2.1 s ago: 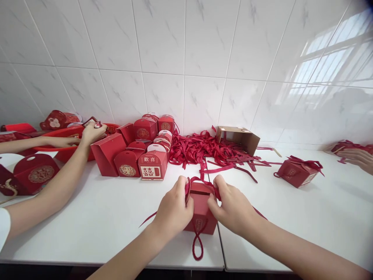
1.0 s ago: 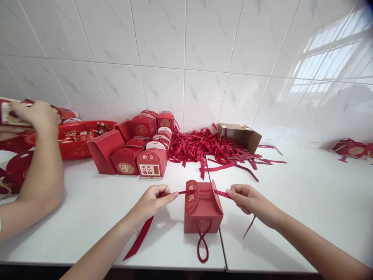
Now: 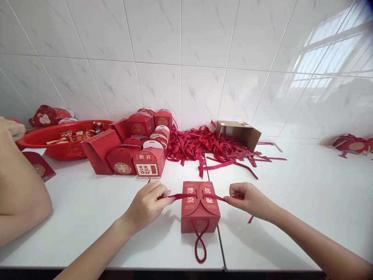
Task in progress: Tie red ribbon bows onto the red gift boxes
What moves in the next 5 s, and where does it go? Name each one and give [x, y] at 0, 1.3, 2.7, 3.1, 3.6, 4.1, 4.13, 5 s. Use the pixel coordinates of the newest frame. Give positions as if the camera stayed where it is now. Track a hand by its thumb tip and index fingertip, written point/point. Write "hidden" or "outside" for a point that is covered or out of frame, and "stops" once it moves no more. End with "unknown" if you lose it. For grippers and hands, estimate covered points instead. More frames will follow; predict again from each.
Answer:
red satin ribbon: [199, 196] [199, 186] [204, 188] [192, 167] [199, 183] [198, 188] stops
left hand: [169, 196]/[170, 205] [143, 152]/[150, 149] [209, 153]/[207, 169] [197, 147]/[201, 169] [144, 180]/[141, 190] [140, 199]/[137, 209] [143, 197]/[140, 205] [191, 192]/[191, 187]
right hand: [225, 198]/[240, 201] [247, 157]/[241, 157] [214, 147]/[204, 151] [214, 162]/[201, 161] [253, 177]/[264, 189] [255, 195]/[255, 201] [253, 193]/[252, 194] [206, 204]/[198, 188]

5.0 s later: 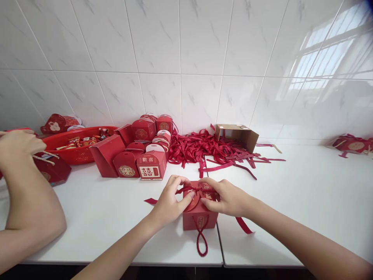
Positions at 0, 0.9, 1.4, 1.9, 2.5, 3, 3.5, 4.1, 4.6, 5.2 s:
left hand: [191, 191]/[191, 186] [191, 192]/[182, 191] [190, 191]/[182, 190] [194, 190]/[189, 183] [195, 186]/[189, 183] [177, 184]/[176, 186] [194, 183]/[197, 193] [194, 194]/[205, 193] [186, 190]/[191, 191] [185, 186]/[179, 190]
right hand: [205, 201]/[197, 187] [204, 204]/[199, 195] [206, 198]/[200, 193] [204, 192]/[202, 182] [204, 188]/[203, 183] [218, 192]/[226, 200] [212, 181]/[212, 192] [205, 196]/[206, 198] [212, 199]/[214, 200] [218, 198]/[223, 201]

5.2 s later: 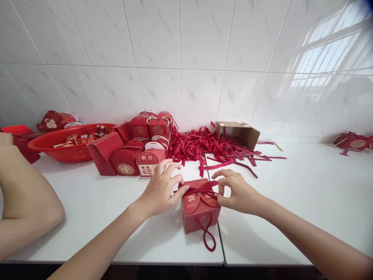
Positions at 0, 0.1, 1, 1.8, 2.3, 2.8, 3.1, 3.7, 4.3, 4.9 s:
red gift box with cord loop: [200, 206] [199, 206] [265, 168] [322, 148] stops
red satin ribbon: [199, 190] [199, 189] [271, 156] [318, 140] stops
red gift box with double-happiness label: [150, 160] [150, 160] [150, 160] [154, 159] [176, 180] [181, 181] [182, 185] stops
red satin ribbon: hidden hidden hidden hidden hidden hidden hidden [214, 163] [213, 151] [222, 182]
flat red strip with shaped tip: [249, 199] [249, 199] [249, 199] [234, 199] [238, 179] stops
left hand: [185, 186]/[179, 189] [183, 185]/[178, 186] [163, 170]/[159, 159] [161, 162]/[150, 153] [172, 177]/[169, 168] [173, 165]/[171, 161] [181, 171]/[178, 167] [177, 171]/[181, 171] [177, 172]/[181, 172] [178, 172]/[181, 174]
right hand: [219, 197]/[224, 200] [219, 198]/[224, 202] [270, 165]/[278, 154] [231, 200]/[227, 194] [194, 159]/[193, 155] [178, 187]/[183, 183] [190, 184]/[181, 180] [207, 169]/[205, 166] [225, 143]/[219, 150] unknown

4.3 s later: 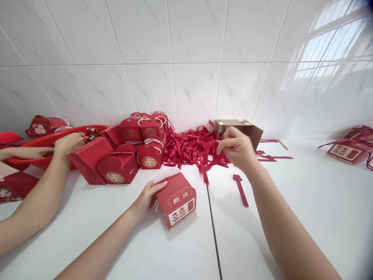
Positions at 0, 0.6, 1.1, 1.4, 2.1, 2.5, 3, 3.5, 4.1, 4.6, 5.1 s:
red gift box with double-happiness label: [176, 199] [177, 199] [169, 193] [166, 192] [168, 197] [167, 195] [167, 196] [162, 198] [164, 197] [182, 213] [185, 218]
red satin ribbon: [209, 157] [220, 193] [229, 222] [230, 201] [218, 206] [218, 205] [215, 205] [209, 208] [176, 200] [190, 209] [202, 212]
left hand: [168, 183]/[174, 181] [169, 182]/[173, 184] [160, 177]/[165, 173] [150, 180]/[148, 175] [166, 193]/[173, 176] [166, 194]/[175, 179] [165, 194]/[169, 180] [156, 180]/[168, 169] [160, 173]/[154, 162] [175, 188]/[172, 176] [172, 201]/[172, 188]

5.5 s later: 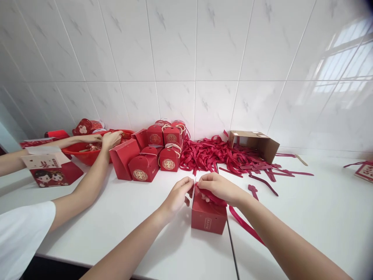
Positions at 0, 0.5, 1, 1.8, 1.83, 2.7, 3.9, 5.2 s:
red gift box with double-happiness label: [209, 211] [210, 210] [210, 210] [210, 210] [210, 210] [209, 209] [208, 207] [223, 221]
red satin ribbon: [230, 208] [232, 211] [211, 184] [212, 192] [212, 192] [211, 196] [211, 186] [219, 190]
left hand: [194, 178]/[194, 190] [193, 183]/[187, 192] [188, 179]/[186, 182] [198, 188]/[187, 195] [198, 187]/[187, 195] [194, 192]/[184, 196] [180, 182]/[181, 179] [193, 138]/[193, 139]
right hand: [200, 187]/[205, 195] [200, 185]/[203, 188] [221, 184]/[229, 192] [228, 195]/[237, 202] [229, 195]/[238, 203] [231, 202]/[239, 214] [250, 195]/[253, 192] [272, 134]/[262, 136]

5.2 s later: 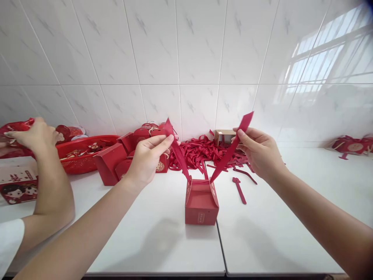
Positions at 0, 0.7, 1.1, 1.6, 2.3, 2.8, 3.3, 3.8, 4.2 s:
red gift box with double-happiness label: [201, 203] [206, 213] [196, 218] [196, 218] [195, 212] [204, 212] stops
red satin ribbon: [200, 181] [206, 187] [195, 192] [196, 191] [194, 188] [202, 189] stops
left hand: [175, 138]/[177, 139] [185, 128]/[189, 131] [185, 128]/[187, 133] [178, 128]/[182, 131] [172, 127]/[177, 130] [175, 131]/[181, 133] [190, 132]/[192, 131] [212, 155]/[205, 143] [152, 134]/[156, 149]
right hand: [239, 130]/[234, 133] [230, 132]/[225, 134] [227, 131]/[222, 138] [220, 132]/[214, 137] [227, 123]/[223, 129] [228, 130]/[224, 136] [224, 133]/[221, 138] [213, 150]/[208, 160] [215, 165]/[201, 164]

